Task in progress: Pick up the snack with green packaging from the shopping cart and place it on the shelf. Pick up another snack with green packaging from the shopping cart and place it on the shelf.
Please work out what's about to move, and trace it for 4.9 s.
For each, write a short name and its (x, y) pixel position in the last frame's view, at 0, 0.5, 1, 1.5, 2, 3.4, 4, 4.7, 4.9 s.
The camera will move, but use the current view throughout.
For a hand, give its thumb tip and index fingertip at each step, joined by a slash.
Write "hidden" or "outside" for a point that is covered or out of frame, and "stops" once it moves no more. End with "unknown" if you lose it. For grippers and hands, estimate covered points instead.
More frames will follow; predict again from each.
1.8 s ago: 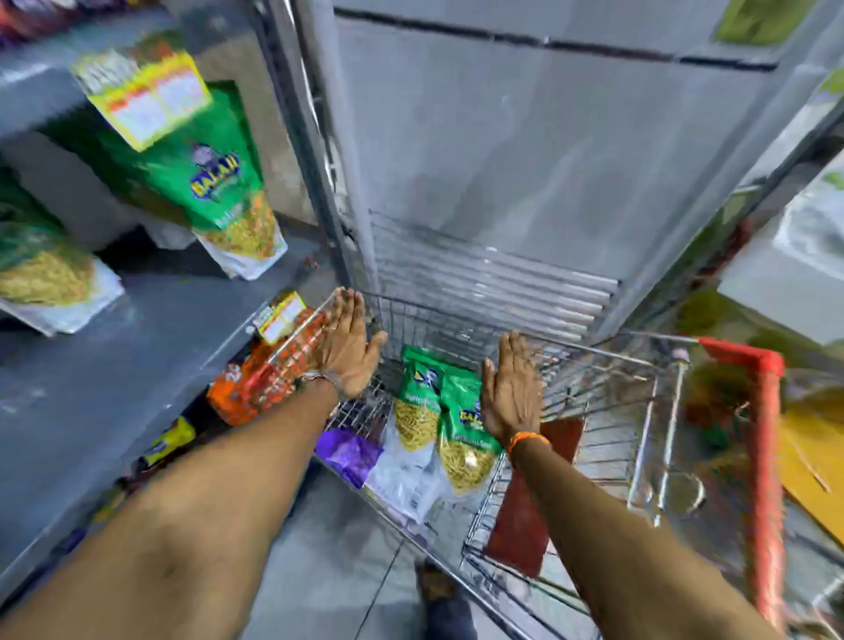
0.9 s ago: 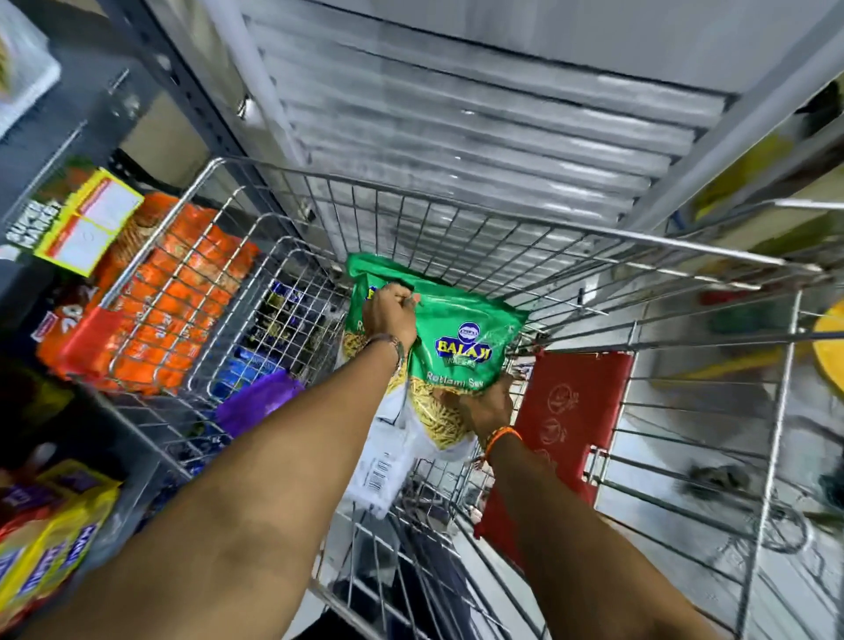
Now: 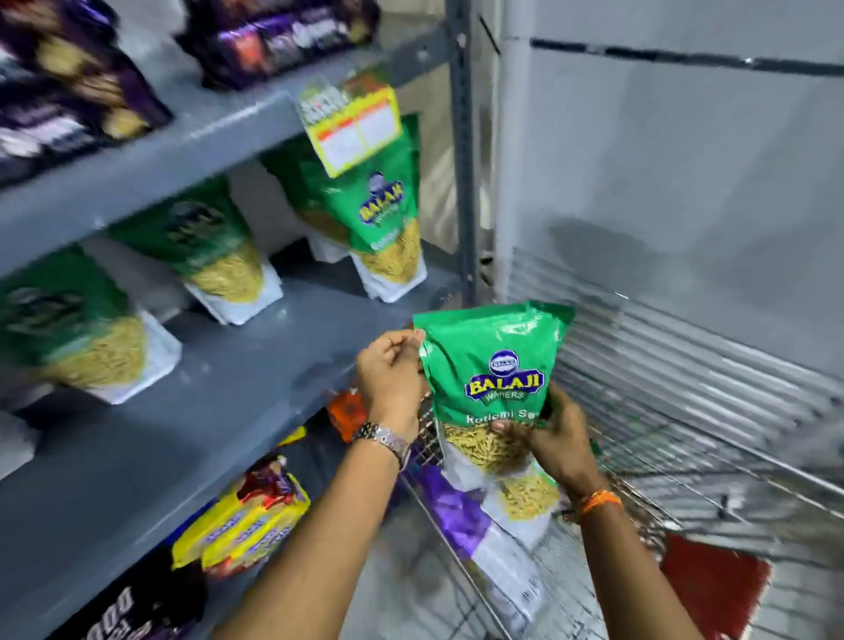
green Balaji Ratlami Sev pouch: (491, 392) (294, 281) (254, 286) (262, 287) stops
green Balaji Ratlami Sev pouch: (527, 496) (527, 496) (527, 496) (527, 496) (530, 453) (488, 378) (127, 385) (88, 377) (95, 378)
left hand: (418, 339)/(425, 340) (181, 250)/(179, 252) (145, 258)/(136, 256) (201, 288)/(172, 286) (488, 421)/(477, 407) (464, 353)/(459, 356) (102, 360)/(121, 353) (47, 364)/(62, 356) (49, 387)/(52, 389)
right hand: (493, 433)/(515, 393) (322, 320)/(341, 279) (276, 324)/(302, 286) (355, 329)/(383, 281) (545, 458)/(570, 461) (497, 441)/(505, 396) (203, 428)/(222, 369) (134, 422)/(177, 359) (192, 414)/(213, 357)

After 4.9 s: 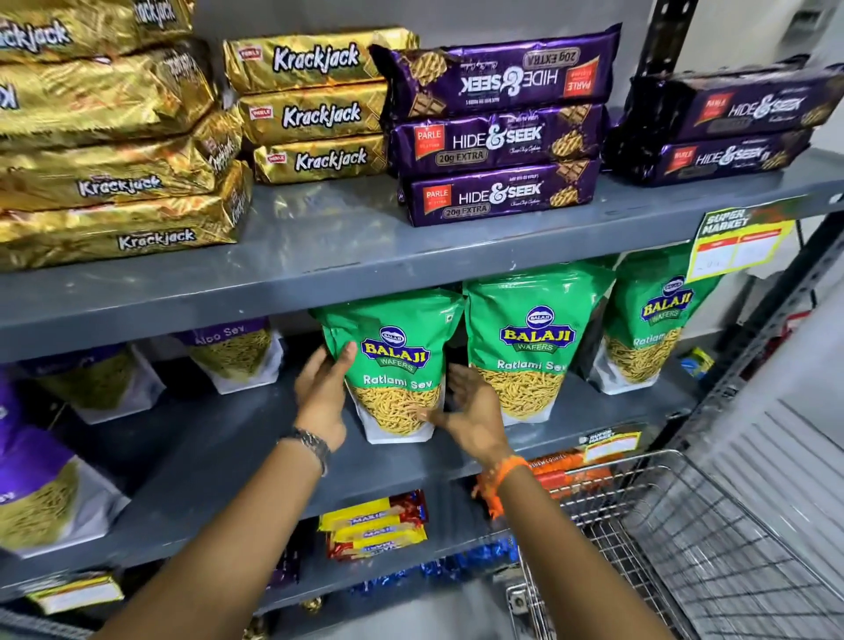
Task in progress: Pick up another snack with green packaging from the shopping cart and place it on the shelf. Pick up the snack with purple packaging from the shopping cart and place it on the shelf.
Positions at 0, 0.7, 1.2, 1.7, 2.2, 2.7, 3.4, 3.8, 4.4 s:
purple Balaji Aloo Sev pouch: outside outside outside outside outside (744, 582) (245, 435) (178, 425) (192, 417)
left hand: (355, 353)/(346, 351) (639, 551)/(643, 543) unknown
right hand: (426, 422)/(451, 378) outside unknown

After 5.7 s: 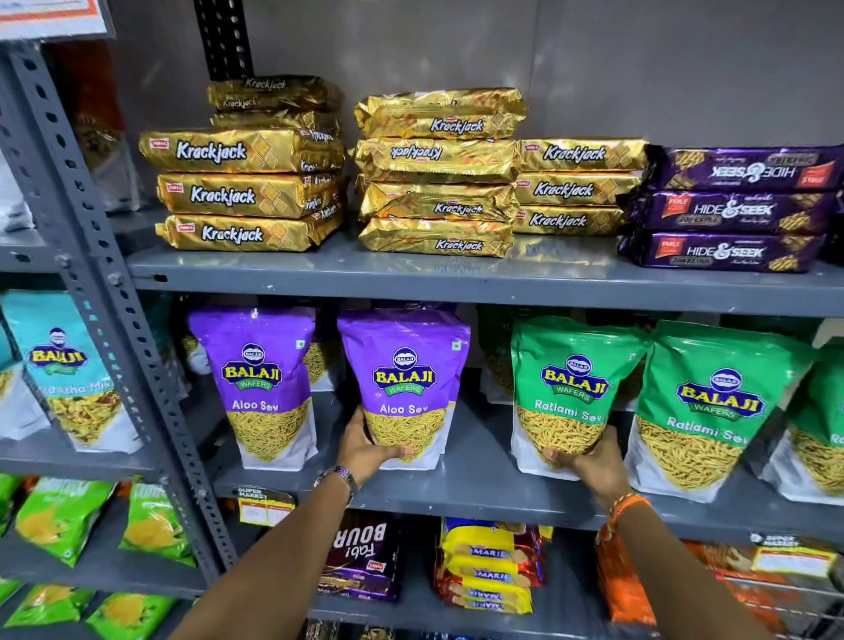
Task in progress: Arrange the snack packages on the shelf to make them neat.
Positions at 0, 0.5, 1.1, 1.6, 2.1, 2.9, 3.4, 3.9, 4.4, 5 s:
green Balaji Ratlami Sev pouch: (567, 393) (552, 398) (544, 399) (539, 398) (535, 398) (531, 398) (533, 399) (539, 398) stops
left hand: (416, 456)/(387, 410) (414, 456)/(383, 409) (414, 456)/(382, 412) (397, 465)/(372, 445) (526, 480)/(484, 438) (532, 475)/(501, 445) (539, 474)/(503, 441) (543, 470)/(504, 426) (544, 469)/(509, 426) (529, 468)/(504, 430)
right hand: (544, 460)/(581, 432) (540, 465)/(560, 428) (534, 466)/(555, 429) (628, 455)/(694, 459) (628, 459)/(736, 450) (634, 463)/(740, 446) (642, 451)/(747, 461) (601, 376)/(591, 375) (610, 378)/(600, 372) (604, 391)/(596, 387)

